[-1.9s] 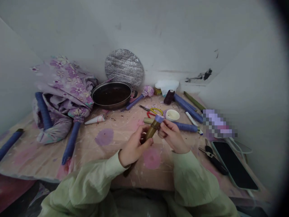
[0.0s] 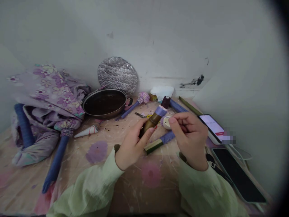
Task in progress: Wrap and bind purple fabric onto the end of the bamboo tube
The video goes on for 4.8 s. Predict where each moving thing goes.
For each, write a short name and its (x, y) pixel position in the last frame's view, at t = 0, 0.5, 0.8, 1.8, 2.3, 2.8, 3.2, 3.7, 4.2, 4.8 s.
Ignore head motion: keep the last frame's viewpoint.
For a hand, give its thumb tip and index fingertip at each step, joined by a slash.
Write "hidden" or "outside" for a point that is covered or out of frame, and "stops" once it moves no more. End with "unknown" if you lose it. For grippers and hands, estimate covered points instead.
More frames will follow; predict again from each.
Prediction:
bamboo tube with purple-wrapped end: (144, 131) (142, 146) (141, 151) (142, 153) (141, 154) (141, 155) (143, 152) (143, 150) (142, 151) (144, 147)
left hand: (154, 130)/(154, 122) (154, 128)/(154, 134) (153, 129)/(161, 134) (156, 132)/(161, 135) (152, 129)/(160, 130) (150, 129)/(166, 136) (151, 129)/(162, 142) (146, 125)/(160, 140) (152, 126)/(155, 138) (153, 128)/(154, 138)
right hand: (169, 119)/(170, 123) (166, 120)/(166, 125) (166, 122)/(167, 125) (170, 124)/(170, 127) (169, 124)/(170, 128) (167, 126)/(165, 110) (166, 127)/(163, 114) (164, 127)/(161, 115) (161, 130)/(157, 113) (160, 129)/(156, 114)

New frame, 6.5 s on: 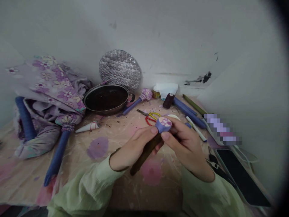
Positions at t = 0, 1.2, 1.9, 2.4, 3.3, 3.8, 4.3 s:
bamboo tube with purple-wrapped end: (149, 147) (142, 157) (141, 163) (149, 152) (147, 149) (144, 152) (143, 156)
left hand: (157, 126)/(162, 145) (157, 127)/(155, 149) (151, 130)/(153, 166) (151, 124)/(170, 155) (155, 125)/(163, 142) (151, 119)/(160, 140) (150, 121)/(158, 146)
right hand: (160, 134)/(157, 121) (164, 132)/(165, 137) (161, 138)/(162, 138) (162, 138)/(158, 125) (161, 137)/(159, 121) (164, 132)/(163, 137) (164, 130)/(164, 132)

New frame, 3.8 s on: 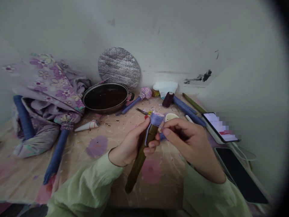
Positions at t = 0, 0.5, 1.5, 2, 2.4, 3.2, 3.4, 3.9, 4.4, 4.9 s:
bamboo tube with purple-wrapped end: (143, 151) (141, 154) (150, 136) (145, 130) (144, 147) (139, 154) (143, 150) (147, 132) (146, 129) (142, 144)
left hand: (149, 118)/(159, 138) (149, 119)/(157, 145) (164, 140)/(166, 123) (157, 133)/(154, 113) (161, 135)/(160, 114) (151, 128)/(164, 121) (153, 128)/(167, 125) (158, 136)/(164, 113) (155, 130)/(157, 108) (153, 127)/(159, 112)
right hand: (163, 130)/(162, 135) (163, 129)/(163, 130) (167, 123)/(167, 117) (174, 125)/(173, 128) (173, 123)/(173, 127) (168, 126)/(165, 116) (166, 126)/(163, 116) (164, 122)/(163, 112) (167, 122)/(168, 124) (168, 122)/(168, 124)

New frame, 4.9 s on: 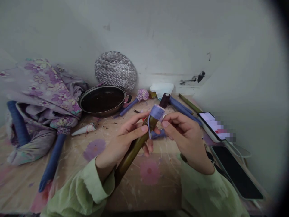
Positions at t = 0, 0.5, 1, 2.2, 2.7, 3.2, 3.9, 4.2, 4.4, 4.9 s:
bamboo tube with purple-wrapped end: (138, 146) (136, 152) (139, 152) (141, 142) (138, 153) (144, 150) (146, 140) (142, 136) (143, 136) (142, 157)
left hand: (148, 128)/(153, 113) (146, 126)/(157, 118) (144, 125)/(158, 126) (152, 132)/(154, 115) (146, 127)/(159, 122) (149, 126)/(164, 138) (156, 142)/(161, 116) (151, 137)/(151, 110) (152, 137)/(152, 111) (151, 136)/(159, 112)
right hand: (163, 123)/(163, 125) (159, 124)/(161, 129) (159, 128)/(154, 125) (163, 125)/(162, 129) (164, 125)/(163, 126) (164, 127)/(163, 131) (164, 124)/(162, 119) (169, 124)/(169, 124) (172, 122)/(172, 124) (171, 124)/(171, 127)

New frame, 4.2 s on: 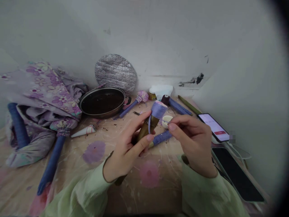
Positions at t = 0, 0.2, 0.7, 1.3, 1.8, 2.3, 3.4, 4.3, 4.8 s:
bamboo tube with purple-wrapped end: (141, 137) (142, 137) (141, 158) (145, 155) (146, 142) (144, 141) (140, 160) (144, 143) (143, 141)
left hand: (150, 138)/(149, 112) (151, 139)/(150, 113) (150, 138)/(157, 114) (152, 137)/(163, 125) (157, 145)/(159, 117) (153, 142)/(154, 114) (146, 136)/(165, 125) unknown
right hand: (168, 126)/(168, 126) (170, 124)/(171, 125) (170, 125)/(169, 128) (168, 128)/(165, 126) (166, 126)/(164, 120) (173, 124)/(172, 128) (169, 128)/(164, 122) (164, 130)/(163, 124) (166, 127)/(167, 132)

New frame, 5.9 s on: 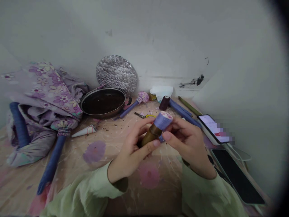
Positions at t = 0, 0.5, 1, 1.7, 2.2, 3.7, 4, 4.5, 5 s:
bamboo tube with purple-wrapped end: (144, 143) (139, 142) (137, 154) (134, 157) (142, 151) (139, 164) (144, 141) (136, 151) (137, 150)
left hand: (157, 143)/(155, 120) (151, 136)/(149, 116) (147, 132)/(157, 119) (145, 131)/(161, 160) (146, 132)/(165, 137) (148, 135)/(165, 129) (159, 146)/(153, 125) (149, 134)/(149, 121) (150, 134)/(150, 122)
right hand: (161, 133)/(160, 127) (169, 128)/(169, 131) (167, 129)/(167, 132) (161, 134)/(155, 132) (161, 133)/(159, 134) (164, 138)/(159, 131) (158, 132)/(158, 130) (165, 129)/(164, 131) (167, 128)/(167, 131)

